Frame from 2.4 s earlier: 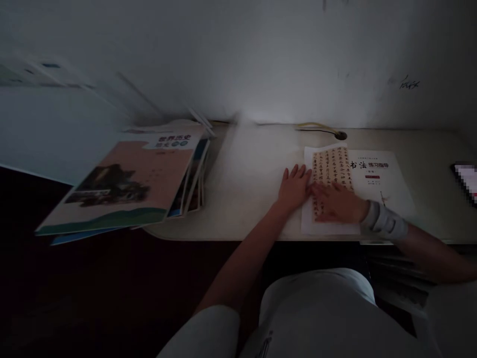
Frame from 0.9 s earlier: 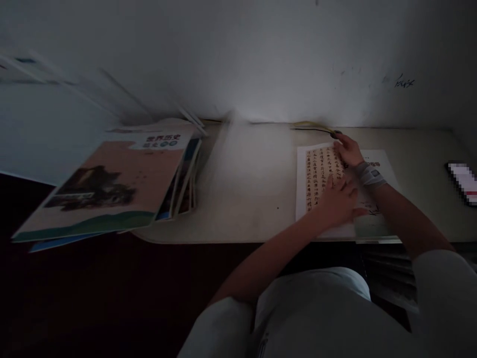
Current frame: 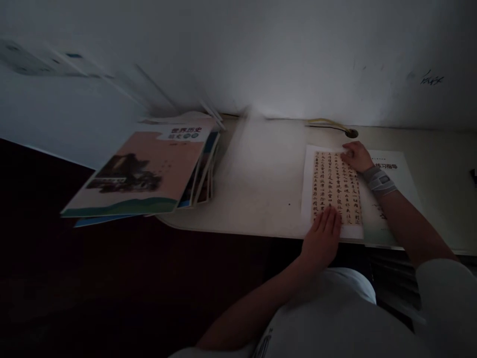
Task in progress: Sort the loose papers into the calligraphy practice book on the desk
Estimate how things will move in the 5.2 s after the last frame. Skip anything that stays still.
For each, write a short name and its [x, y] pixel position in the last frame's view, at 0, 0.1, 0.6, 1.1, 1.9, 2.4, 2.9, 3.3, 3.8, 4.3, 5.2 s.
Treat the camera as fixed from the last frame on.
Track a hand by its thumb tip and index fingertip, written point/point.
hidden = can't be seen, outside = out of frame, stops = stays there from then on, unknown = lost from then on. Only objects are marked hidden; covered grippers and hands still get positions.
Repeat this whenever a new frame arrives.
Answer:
calligraphy practice book in clear jacket: [358, 196] [356, 195] [355, 196] [353, 197] [349, 194] [351, 191] [385, 187] [379, 193] [377, 193] [376, 194] [352, 203]
left hand: [334, 231]/[338, 214] [328, 228]/[331, 212] [344, 229]/[352, 214] [331, 239]/[331, 214] [277, 170]/[272, 161] unknown
right hand: [341, 155]/[341, 147] [341, 153]/[341, 147] [339, 153]/[337, 144] [335, 161]/[334, 152] [330, 172]/[335, 153] [343, 159]/[341, 146] outside/[459, 107] [392, 226]/[382, 215] [461, 207]/[451, 202] [381, 232]/[383, 208] unknown

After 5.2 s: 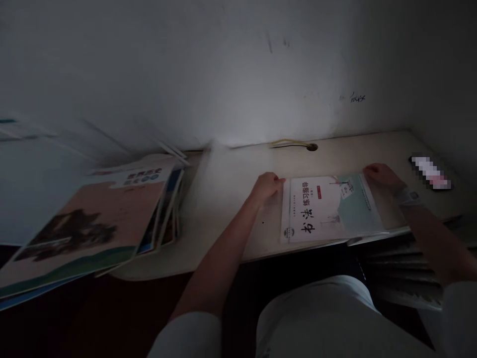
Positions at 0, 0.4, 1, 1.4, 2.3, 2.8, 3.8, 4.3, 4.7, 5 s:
left hand: [283, 182]/[279, 187] [288, 177]/[288, 177] [290, 177]/[288, 179] [291, 174]/[292, 167] [324, 199]/[320, 185] [296, 174]/[292, 166] [284, 167]/[281, 165] [284, 174]/[284, 172] [287, 172]/[286, 179] [294, 175]/[294, 175]

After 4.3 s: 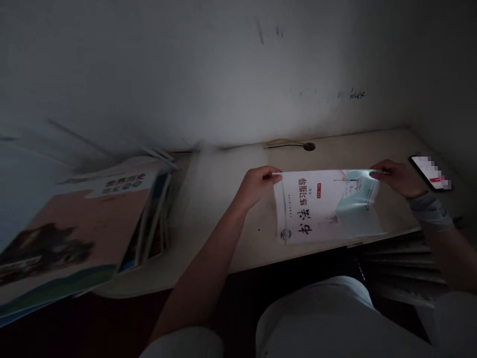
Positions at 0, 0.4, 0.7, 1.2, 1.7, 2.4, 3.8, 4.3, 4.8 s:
calligraphy practice book in clear jacket: [326, 206] [328, 205] [327, 209] [326, 208] [324, 210] [327, 210] [331, 212] [339, 190] [354, 153]
left hand: [281, 178]/[281, 175] [284, 175]/[283, 182] [292, 177]/[291, 176] [324, 173]/[325, 176] [313, 177]/[313, 178] [315, 177]/[306, 178] [320, 175]/[314, 182] [328, 154]/[320, 163] [333, 149]/[331, 142]
right hand: [370, 173]/[371, 172] [356, 168]/[363, 176] [352, 172]/[361, 179] [352, 167]/[354, 170] [333, 172]/[334, 175] [336, 172]/[338, 175] [331, 169]/[337, 177] [376, 163]/[373, 171] unknown

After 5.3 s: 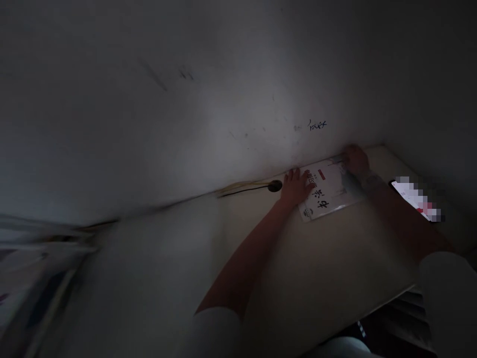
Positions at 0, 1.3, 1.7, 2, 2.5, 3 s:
calligraphy practice book in clear jacket: [329, 186] [332, 185] [327, 208] stops
translucent plastic book cover sheet: [157, 268] [157, 268] [157, 268] [171, 274] [174, 296] [171, 305]
left hand: [313, 184]/[307, 171] [334, 213]/[327, 192] [290, 244]/[281, 210] [214, 312]/[217, 286] [187, 352]/[200, 342] unknown
right hand: [341, 159]/[339, 154] [338, 172]/[344, 169] [322, 178]/[324, 161] [274, 291]/[266, 272] [255, 317]/[248, 283] [309, 287]/[300, 271]

